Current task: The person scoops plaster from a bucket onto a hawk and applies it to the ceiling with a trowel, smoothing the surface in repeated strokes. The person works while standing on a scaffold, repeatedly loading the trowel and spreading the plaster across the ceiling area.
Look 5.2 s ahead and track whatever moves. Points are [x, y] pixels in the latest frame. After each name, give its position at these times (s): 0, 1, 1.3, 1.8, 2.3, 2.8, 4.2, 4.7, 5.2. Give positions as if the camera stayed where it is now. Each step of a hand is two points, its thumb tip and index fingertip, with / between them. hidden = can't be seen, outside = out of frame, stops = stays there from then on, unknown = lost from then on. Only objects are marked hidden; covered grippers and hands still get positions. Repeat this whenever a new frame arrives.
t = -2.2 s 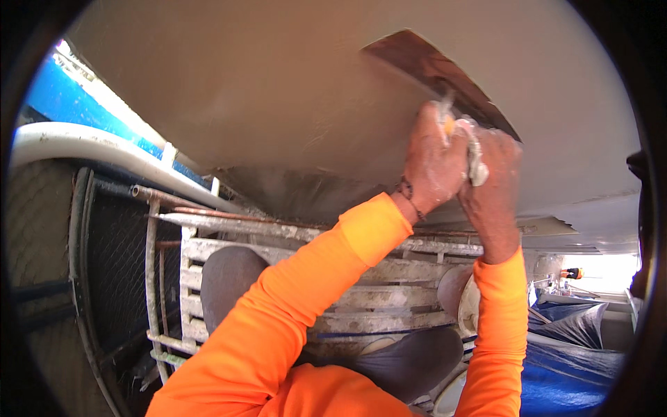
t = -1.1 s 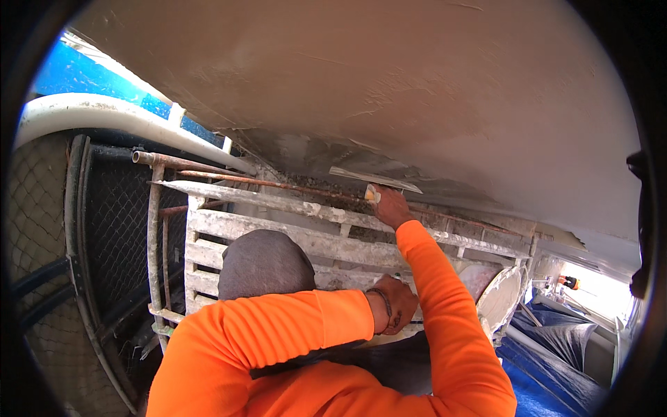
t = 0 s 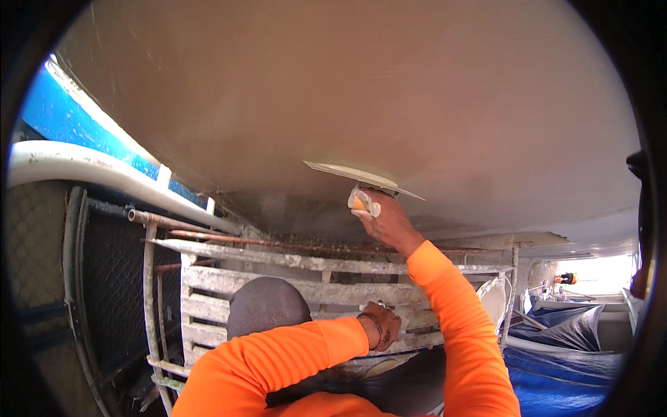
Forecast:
rectangular steel plastering trowel with orange handle: [364, 182] hidden hidden [439, 199] [361, 215] [396, 198] [606, 136] outside [326, 166]
left hand: [373, 341]/[379, 339] [380, 331]/[386, 315] [381, 329]/[386, 316] [364, 349]/[375, 340] [361, 358]/[379, 342] [368, 351]/[385, 333] [375, 338]/[380, 320] [382, 339]/[390, 324] [365, 358]/[386, 336]

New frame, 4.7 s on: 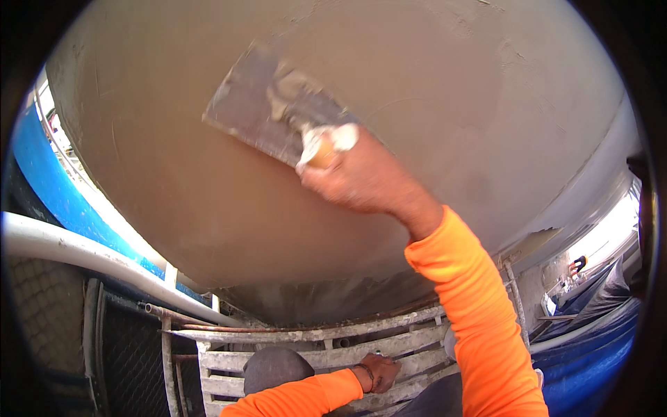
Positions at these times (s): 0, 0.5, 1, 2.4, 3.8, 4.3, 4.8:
rectangular steel plastering trowel with orange handle: [290, 117] [303, 251] [320, 286] [282, 219] [513, 101] [510, 85] [347, 191]
left hand: [389, 382]/[395, 368] [375, 400]/[391, 378] [387, 396]/[395, 380] [375, 383]/[382, 373] [376, 378]/[376, 362] [377, 379]/[377, 364] [380, 383]/[384, 364]
right hand: [306, 167]/[321, 164] [309, 278]/[313, 270] [319, 301]/[323, 296] [277, 262]/[280, 238] [523, 95]/[505, 103] [514, 93]/[513, 107] [349, 218]/[354, 204]

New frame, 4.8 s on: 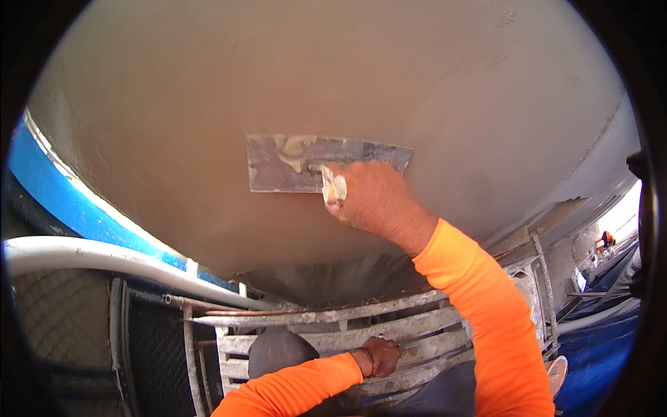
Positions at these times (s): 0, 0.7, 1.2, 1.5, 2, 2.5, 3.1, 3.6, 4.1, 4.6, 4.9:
rectangular steel plastering trowel with orange handle: [327, 166] [360, 259] [347, 270] [336, 260] [312, 226] [378, 94] [493, 87] [476, 46] [256, 165] [325, 253] [344, 276]
left hand: [390, 369]/[397, 348] [388, 373]/[395, 357] [382, 377]/[393, 361] [384, 375]/[391, 364] [394, 363]/[398, 353] [389, 361]/[393, 348] [390, 360]/[394, 343] [394, 363]/[398, 346] [397, 357]/[403, 345] [379, 378]/[394, 360] [378, 382]/[392, 368]
right hand: [332, 195]/[337, 179] [362, 272]/[363, 266] [353, 287]/[347, 275] [344, 276]/[337, 265] [314, 259]/[311, 239] [368, 152]/[377, 144] [499, 110]/[483, 102] [496, 55]/[488, 70] [249, 204]/[265, 180] [323, 271]/[328, 263] [345, 295]/[345, 283]

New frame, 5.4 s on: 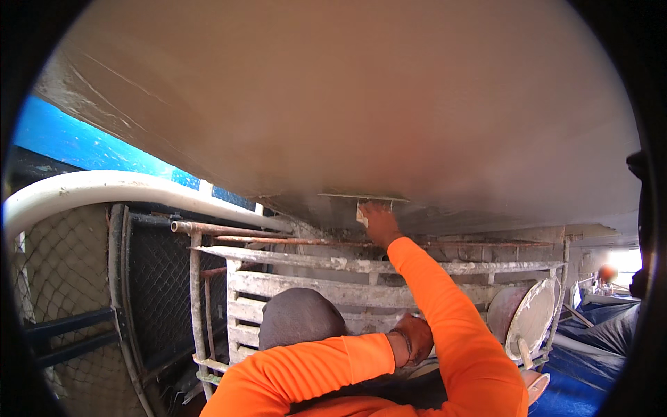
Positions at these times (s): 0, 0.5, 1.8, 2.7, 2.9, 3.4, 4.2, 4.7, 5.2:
rectangular steel plastering trowel with orange handle: [363, 200] [376, 113] [433, 204] hidden hidden hidden [466, 255] [462, 282] [449, 278]
plaster-coated bucket: [521, 316] [521, 316] [521, 316] [521, 316] [521, 316] [521, 316] [521, 316] [519, 307] [501, 290]
left hand: [400, 358]/[418, 347] [413, 342]/[422, 324] [418, 355]/[430, 339] [426, 335]/[426, 315] [423, 335]/[421, 316] [427, 336]/[428, 315] [467, 309]/[457, 284] [452, 288]/[452, 283] [456, 269]/[455, 271]
right hand: [367, 222]/[360, 206] [358, 190]/[364, 164] [429, 226]/[430, 210] unknown

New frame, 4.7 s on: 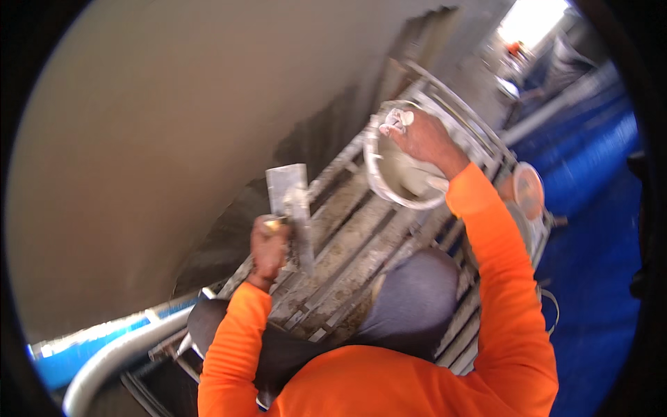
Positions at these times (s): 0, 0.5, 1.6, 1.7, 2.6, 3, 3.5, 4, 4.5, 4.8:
rectangular steel plastering trowel with orange handle: [290, 214] [279, 222] [372, 166] [382, 170] [394, 194] [414, 195] [439, 203] [421, 187] [382, 153] [360, 160]
plaster-coated bucket: [404, 162] [405, 160] [423, 174] [425, 177] [433, 189] [428, 188] [425, 186] [430, 187] [435, 161] [435, 161]
small scooping trowel with wooden handle: [432, 182] hidden [432, 164] [435, 176] [447, 187] [441, 210] [440, 220] [429, 223] [454, 169] [455, 160]
left hand: [286, 227]/[281, 224] [268, 214]/[286, 211] [368, 151]/[381, 153] [379, 156]/[388, 156] [391, 189]/[393, 180] [413, 199]/[417, 185] [439, 213]/[443, 196] [422, 193]/[425, 178] [381, 147]/[390, 146] [362, 153]/[373, 153]
right hand: [385, 138]/[395, 135] [430, 178]/[429, 174] [444, 186]/[436, 175] [445, 200]/[441, 189] [443, 205]/[448, 200] [436, 221]/[440, 220] [429, 232]/[430, 225] [418, 233]/[415, 223] [463, 194]/[461, 188] [465, 184]/[462, 179]

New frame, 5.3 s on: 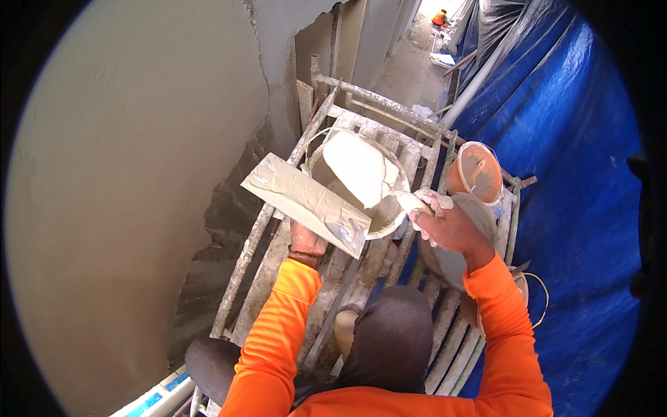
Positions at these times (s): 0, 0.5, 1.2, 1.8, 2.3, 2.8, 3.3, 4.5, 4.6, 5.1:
rectangular steel plastering trowel with orange handle: [306, 204] [306, 190] [297, 192] [221, 239] [215, 250] [200, 227] [151, 198] [140, 207] [163, 225] [216, 245]
small scooping trowel with wooden handle: [377, 182] [350, 209] [397, 190] [369, 211] [369, 211] [369, 211] [369, 211] [369, 211] hidden hidden
left hand: [301, 197]/[314, 186] [316, 184]/[327, 171] [284, 188]/[301, 171] [220, 238]/[227, 221] [212, 249]/[213, 244] [204, 223]/[208, 223] [163, 192]/[160, 196] [152, 211]/[144, 205] [175, 229]/[167, 221] [230, 273]/[227, 268]
right hand: [410, 215]/[407, 205] [385, 252]/[384, 221] [388, 206]/[389, 183] [272, 233]/[259, 226] [272, 275]/[265, 262] [265, 274]/[256, 259] [182, 199]/[164, 182] [179, 220]/[157, 207] [191, 239]/[175, 226] [232, 252]/[217, 245]

